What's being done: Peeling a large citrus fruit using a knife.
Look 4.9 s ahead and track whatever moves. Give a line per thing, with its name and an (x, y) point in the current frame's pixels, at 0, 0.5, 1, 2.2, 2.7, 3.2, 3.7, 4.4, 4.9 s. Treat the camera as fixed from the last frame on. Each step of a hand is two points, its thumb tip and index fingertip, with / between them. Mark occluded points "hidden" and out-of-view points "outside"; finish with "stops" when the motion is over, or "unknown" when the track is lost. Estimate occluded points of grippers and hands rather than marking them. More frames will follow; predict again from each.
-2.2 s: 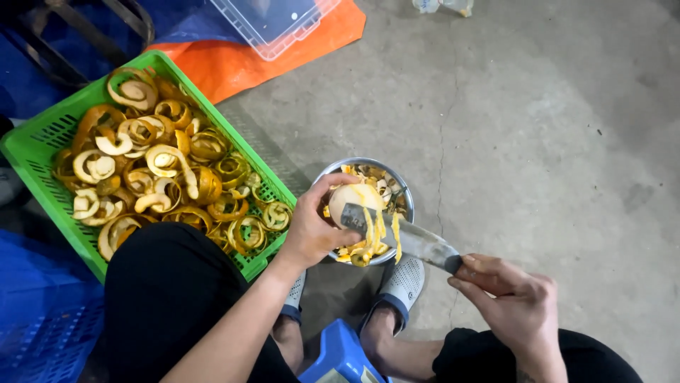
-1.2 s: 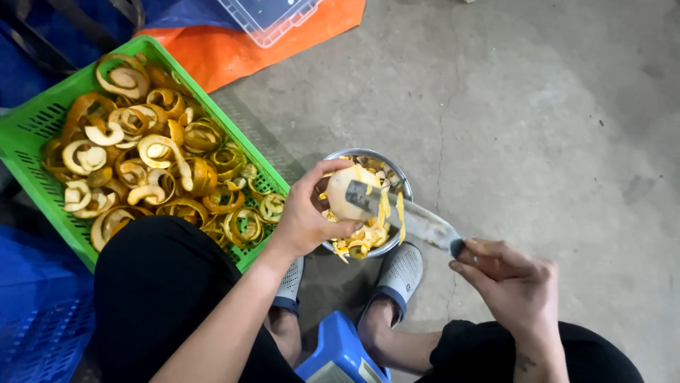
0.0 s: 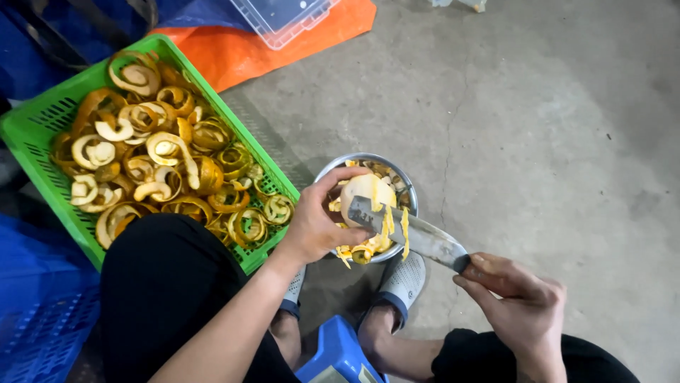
pale peeled citrus fruit: (368, 201) (366, 200) (369, 202) (380, 257) (375, 240) (365, 239) (370, 178) (368, 184) (375, 199)
knife with pink handle: (433, 243) (433, 242) (433, 240) (433, 245) (458, 255) (460, 257) (439, 240) (431, 243) (430, 246)
left hand: (369, 233)/(367, 177) (363, 231)/(364, 174) (368, 232)/(364, 174) (372, 285)/(393, 202) (366, 266)/(392, 194) (360, 266)/(375, 195) (365, 195)/(359, 163) (354, 193)/(363, 166) (367, 220)/(376, 170)
right hand: (459, 282)/(477, 268) (456, 280)/(474, 263) (455, 277)/(470, 261) (438, 263)/(444, 260) (457, 271)/(466, 267) (461, 277)/(470, 268) (451, 275)/(465, 260) (445, 283)/(459, 265) (444, 283)/(458, 266)

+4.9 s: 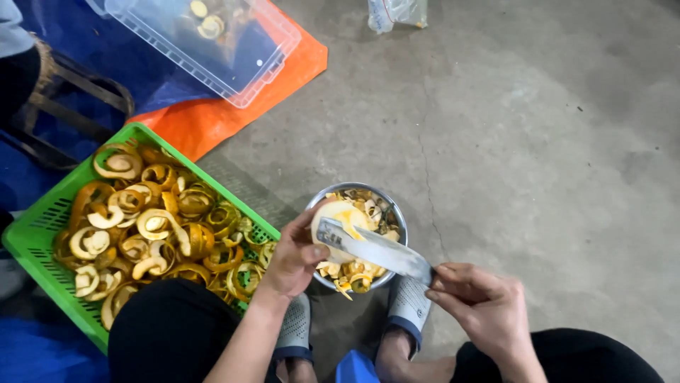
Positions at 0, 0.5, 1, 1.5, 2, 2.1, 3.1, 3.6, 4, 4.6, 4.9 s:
pale peeled citrus fruit: (339, 230) (337, 219) (332, 217) (346, 238) (310, 209) (309, 211) (295, 213) (291, 211) (295, 213) (294, 215) (288, 214)
knife with pink handle: (407, 263) (405, 255) (400, 262) (397, 248) (391, 258) (385, 261) (372, 265) (372, 263) (372, 263) (376, 262) (378, 259)
left hand: (332, 253)/(337, 202) (331, 242)/(321, 197) (330, 245)/(317, 196) (350, 259)/(338, 216) (322, 232)/(283, 199) (328, 235)/(283, 194) (324, 229)/(275, 205) (324, 232)/(266, 201) (326, 236)/(270, 203) (319, 242)/(271, 203) (317, 243)/(270, 199)
right hand: (428, 297)/(438, 277) (424, 292)/(434, 271) (420, 296)/(431, 278) (415, 283)/(428, 267) (410, 292)/(421, 278) (404, 295)/(416, 282) (384, 297)/(398, 288) (389, 301)/(401, 285) (388, 300)/(400, 288) (393, 298)/(404, 285) (397, 299)/(409, 283)

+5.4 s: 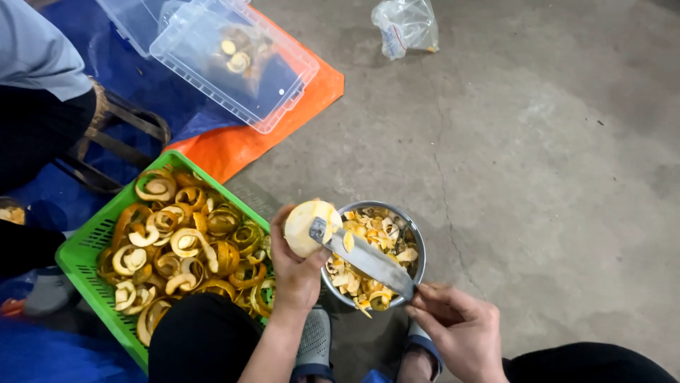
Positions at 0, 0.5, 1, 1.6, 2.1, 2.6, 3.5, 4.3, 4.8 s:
pale peeled citrus fruit: (312, 228) (318, 229) (319, 226) (328, 237) (318, 230) (317, 233) (323, 247) (330, 271) (334, 251)
knife with pink handle: (390, 274) (400, 270) (392, 274) (404, 266) (404, 276) (410, 273) (421, 278) (413, 291) (405, 253)
left hand: (333, 250)/(296, 210) (330, 255)/(301, 212) (328, 255)/(299, 211) (328, 265)/(313, 210) (338, 256)/(302, 214) (339, 262)/(306, 217) (318, 280)/(312, 225) (304, 285)/(337, 236) (308, 247)/(329, 229)
right hand: (411, 312)/(421, 297) (417, 307)/(427, 289) (410, 312)/(422, 296) (422, 304)/(433, 286) (426, 312)/(436, 297) (432, 309)/(443, 294) (447, 315)/(454, 292) (440, 322)/(446, 300) (417, 283)/(422, 273)

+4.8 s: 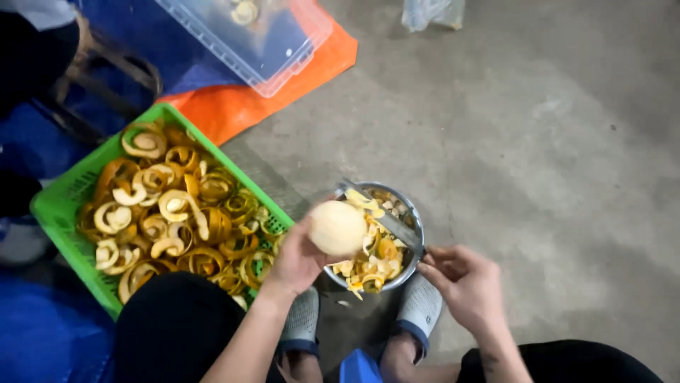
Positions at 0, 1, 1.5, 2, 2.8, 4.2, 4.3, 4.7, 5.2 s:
pale peeled citrus fruit: (337, 229) (306, 208) (315, 206) (316, 244) (173, 303) hidden hidden hidden hidden
knife with pink handle: (409, 238) (393, 237) (395, 247) (380, 142) hidden (406, 274) stops
left hand: (310, 223)/(333, 206) (278, 204)/(310, 184) (300, 204)/(317, 186) (298, 236)/(313, 208) (197, 307)/(170, 285) (315, 231)/(319, 218) (290, 227)/(290, 215) (248, 251)/(243, 241) (235, 262)/(228, 253)
right hand: (418, 269)/(425, 260) (401, 265)/(404, 268) (405, 288)/(416, 272) (386, 173)/(397, 158) (439, 277)/(440, 260) (412, 290)/(419, 277) (397, 286)/(402, 278) (358, 291)/(358, 297) (351, 319)/(359, 321)

